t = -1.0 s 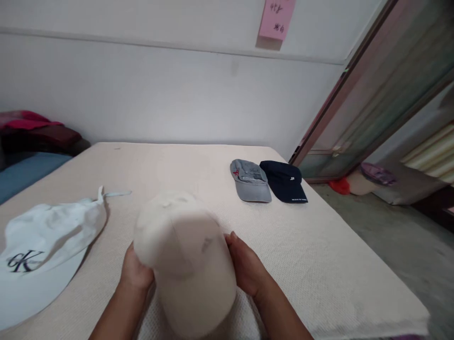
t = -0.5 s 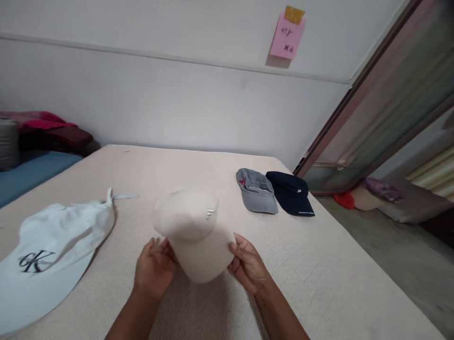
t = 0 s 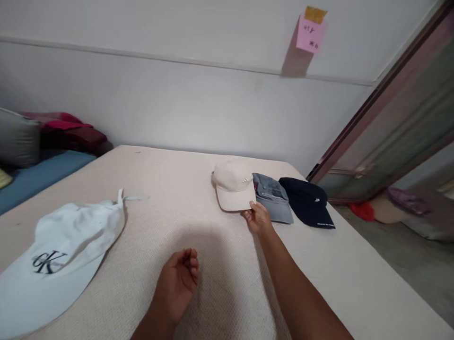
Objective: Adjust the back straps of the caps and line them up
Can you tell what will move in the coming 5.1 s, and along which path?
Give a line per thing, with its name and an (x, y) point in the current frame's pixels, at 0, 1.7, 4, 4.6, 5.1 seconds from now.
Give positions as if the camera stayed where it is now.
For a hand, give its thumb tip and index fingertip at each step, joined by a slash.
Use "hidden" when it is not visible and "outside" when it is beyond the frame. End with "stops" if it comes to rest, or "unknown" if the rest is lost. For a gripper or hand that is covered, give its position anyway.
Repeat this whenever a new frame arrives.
white CK cap: (58, 262) (72, 261) outside (237, 336) outside
right hand: (249, 201)/(253, 204) (120, 227)/(122, 231) (280, 298)/(253, 283) (250, 279)/(248, 281) (270, 251)/(259, 254)

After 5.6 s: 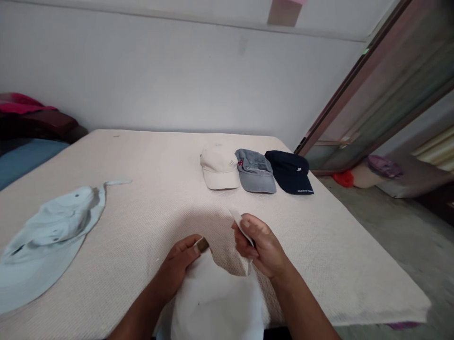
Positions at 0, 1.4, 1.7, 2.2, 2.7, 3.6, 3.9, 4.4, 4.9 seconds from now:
white CK cap: (216, 304) (216, 313) stops
left hand: (203, 244)/(208, 250) (208, 253)/(210, 269) (212, 260)/(211, 270) (217, 262)/(219, 263) (212, 262)/(202, 258) (215, 280)/(212, 267) (213, 256)/(208, 265) (206, 264)/(210, 254) (210, 253)/(213, 263)
right hand: (243, 218)/(236, 227) (221, 254)/(227, 263) (219, 258)/(224, 266) (213, 249)/(211, 253) (215, 252)/(214, 250) (221, 267)/(214, 255) (222, 266)/(215, 256) (221, 260)/(217, 251) (219, 261)/(216, 251)

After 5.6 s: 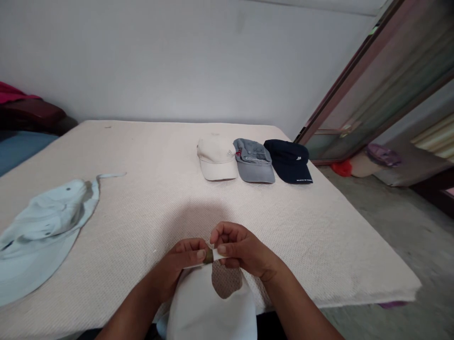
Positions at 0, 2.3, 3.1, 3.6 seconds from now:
white CK cap: (211, 308) hidden (322, 220) (322, 220)
left hand: (205, 253)/(207, 257) (235, 236)/(241, 235) (182, 229)/(181, 229) (90, 248)/(80, 245)

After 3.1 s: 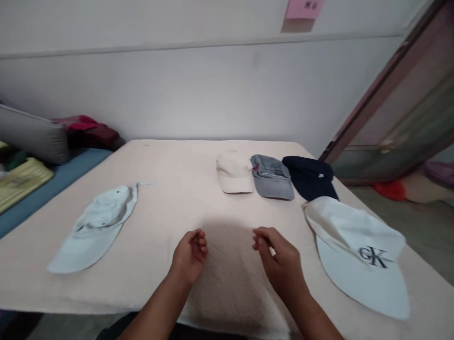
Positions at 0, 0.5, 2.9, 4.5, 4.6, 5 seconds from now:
pale blue cap: (97, 225) (97, 225) (210, 273) (222, 287) (229, 282) (232, 277)
left hand: (200, 233)/(199, 232) (129, 239)/(124, 234) unknown
right hand: (261, 240)/(256, 235) (184, 246)/(178, 246) (232, 295)/(223, 277) (272, 250)/(262, 240) (277, 243)/(266, 231) (287, 252)/(270, 237)

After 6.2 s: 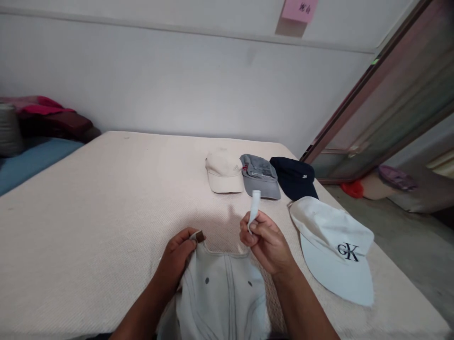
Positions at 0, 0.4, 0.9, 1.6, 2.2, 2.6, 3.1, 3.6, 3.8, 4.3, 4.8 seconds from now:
pale blue cap: (221, 297) (219, 301) (217, 305) (216, 307) (218, 311) (218, 310) (218, 312) (219, 313) stops
left hand: (198, 240)/(204, 240) (203, 242)/(205, 245) (202, 243)/(198, 252) (200, 242)/(198, 254) (206, 249)/(202, 252) (207, 249)/(203, 253) (208, 251)/(206, 251) (209, 251)/(207, 250) (209, 250)/(207, 252) (212, 255)/(210, 255) (212, 253)/(212, 255)
right hand: (250, 226)/(249, 222) (235, 228)/(233, 235) (227, 241)/(226, 247) (229, 240)/(228, 243) (219, 263)/(215, 263) (234, 241)/(225, 242) (224, 247)/(218, 247) (225, 249)/(221, 252) (222, 248)/(219, 251) (224, 253)/(225, 261) (224, 253)/(228, 262)

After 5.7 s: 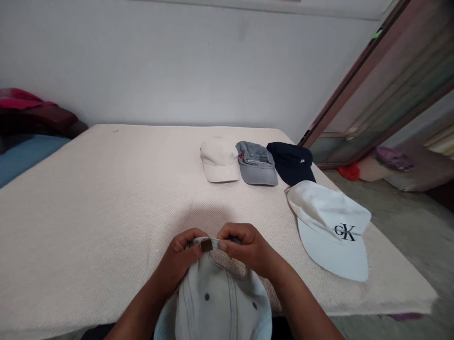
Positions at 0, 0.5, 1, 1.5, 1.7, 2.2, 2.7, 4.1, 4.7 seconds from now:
left hand: (208, 242)/(208, 245) (209, 243)/(209, 248) (210, 242)/(210, 247) (210, 248)/(212, 250) (210, 250)/(216, 246) (207, 242)/(207, 245) (214, 253)/(211, 254) (215, 258)/(213, 252) (215, 257)/(216, 255)
right hand: (218, 242)/(220, 249) (219, 242)/(222, 248) (216, 242)/(221, 250) (220, 241)/(215, 240) (219, 246)/(210, 239) (218, 237)/(212, 235) (219, 249)/(222, 252) (216, 244)/(218, 241) (212, 248)/(213, 245)

